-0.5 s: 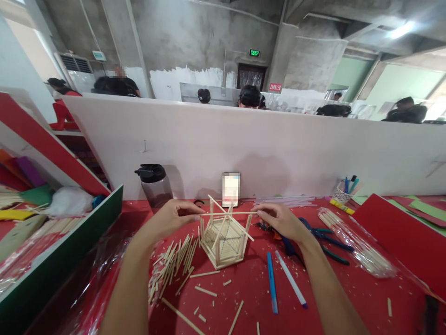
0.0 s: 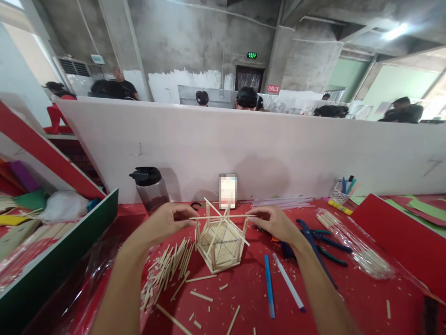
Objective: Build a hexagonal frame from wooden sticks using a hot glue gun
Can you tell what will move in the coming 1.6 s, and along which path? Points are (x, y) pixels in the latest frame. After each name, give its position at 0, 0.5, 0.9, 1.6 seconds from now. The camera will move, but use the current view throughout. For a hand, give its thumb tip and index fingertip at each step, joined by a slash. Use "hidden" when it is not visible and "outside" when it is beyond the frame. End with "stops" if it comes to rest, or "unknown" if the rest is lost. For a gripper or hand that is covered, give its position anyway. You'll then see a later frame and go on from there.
long thin wooden stick: (222, 217) (221, 217) (225, 216) (232, 216)
left hand: (198, 222)/(198, 221) (199, 221)/(195, 224) (205, 217)/(204, 220) (225, 215)/(224, 220)

